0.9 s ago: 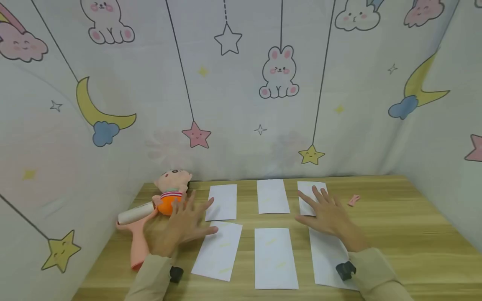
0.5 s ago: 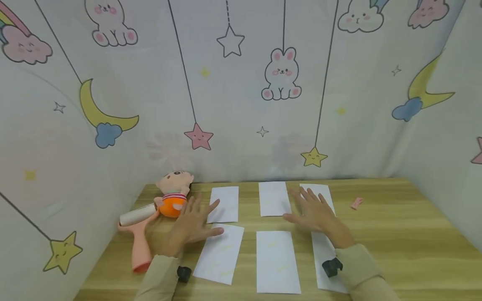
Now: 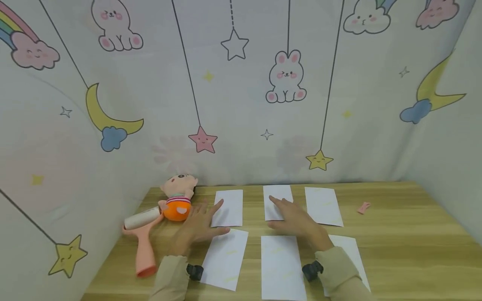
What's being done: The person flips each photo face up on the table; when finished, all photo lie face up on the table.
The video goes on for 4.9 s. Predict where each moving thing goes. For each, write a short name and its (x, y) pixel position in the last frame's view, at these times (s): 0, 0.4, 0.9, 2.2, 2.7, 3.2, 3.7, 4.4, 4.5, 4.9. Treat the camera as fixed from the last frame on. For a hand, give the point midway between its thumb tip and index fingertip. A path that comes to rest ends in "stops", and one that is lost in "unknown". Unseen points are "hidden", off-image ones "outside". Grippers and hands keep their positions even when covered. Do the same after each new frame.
photo of a young man in black: (228, 208) (228, 208) (228, 208) (229, 207) (229, 202) (226, 194) (228, 188) (234, 197) (234, 198) (235, 202)
left hand: (222, 213) (221, 216) (222, 217) (223, 214) (221, 211) (218, 204) (224, 197) (222, 203) (223, 204) (224, 210)
right hand: (265, 208) (248, 212) (239, 216) (234, 221) (234, 209) (235, 205) (232, 203) (231, 212) (232, 212) (236, 214)

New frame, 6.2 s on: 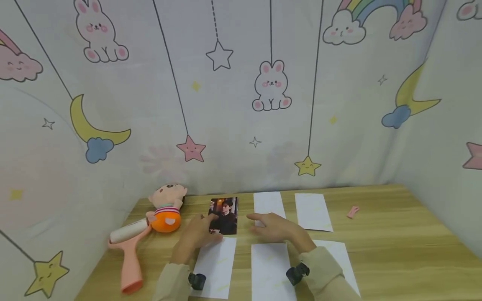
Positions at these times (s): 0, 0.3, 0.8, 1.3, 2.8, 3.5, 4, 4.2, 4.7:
photo of a dark steering wheel: (270, 207) (270, 207) (270, 207) (270, 207) (267, 208) (270, 203) (266, 203) (264, 202) (259, 204)
left hand: (217, 225) (225, 220) (240, 220) (250, 219) (257, 217) (264, 214) (258, 197) (253, 194) (249, 189)
right hand: (245, 220) (256, 218) (269, 215) (274, 216) (273, 216) (274, 205) (271, 193) (269, 193) (261, 198)

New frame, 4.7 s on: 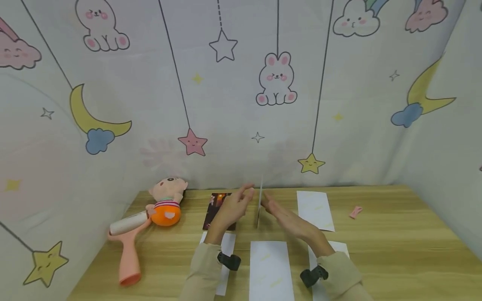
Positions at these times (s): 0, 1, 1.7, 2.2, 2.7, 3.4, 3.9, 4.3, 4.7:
photo of a dark steering wheel: (260, 201) (264, 209) (268, 210) stops
left hand: (251, 186) (250, 205) (260, 216) (278, 213) (293, 219) (301, 223) (299, 219) stops
right hand: (262, 195) (265, 202) (274, 207) (292, 203) (306, 206) (309, 213) (308, 214) (310, 213) (315, 212)

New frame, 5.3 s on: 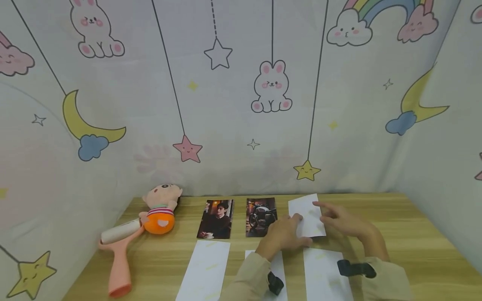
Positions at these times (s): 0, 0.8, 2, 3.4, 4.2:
photo of a purple and orange sunset: (307, 216) (299, 212) (285, 203) (304, 220) (308, 220)
left hand: (301, 227) (296, 206) (279, 195) (292, 222) (294, 223)
right hand: (311, 210) (303, 199) (281, 203) (302, 221) (302, 224)

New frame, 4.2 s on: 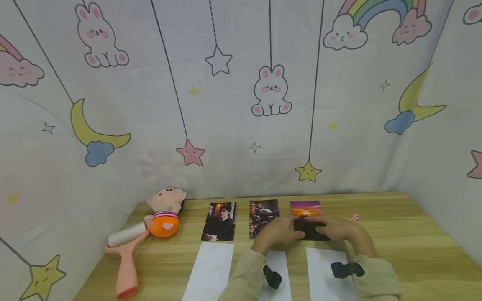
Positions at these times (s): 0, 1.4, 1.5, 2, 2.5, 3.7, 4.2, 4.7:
left hand: (296, 223) (241, 225) (237, 226) (217, 241) (206, 253) (205, 272) stops
right hand: (305, 224) (255, 229) (251, 231) (234, 242) (225, 253) (220, 263) stops

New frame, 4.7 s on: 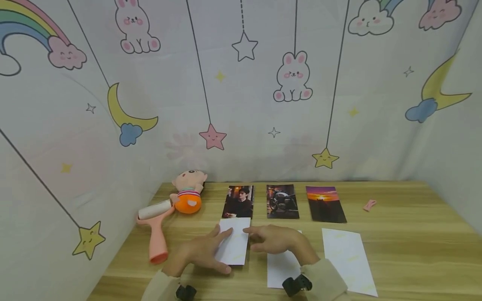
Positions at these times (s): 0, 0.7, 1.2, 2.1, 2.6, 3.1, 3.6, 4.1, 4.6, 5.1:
photo of a golden dog in autumn leaves: (233, 242) (240, 241) (243, 244) (234, 241) (228, 242) (226, 245) (227, 250) (230, 254) stops
left hand: (228, 247) (234, 244) (239, 242) (226, 223) (219, 230) (214, 235) (215, 244) (216, 249) (233, 245) (251, 242)
right hand: (242, 238) (240, 228) (242, 220) (234, 219) (233, 243) (236, 247) (240, 246) (249, 249) (268, 242) (284, 241)

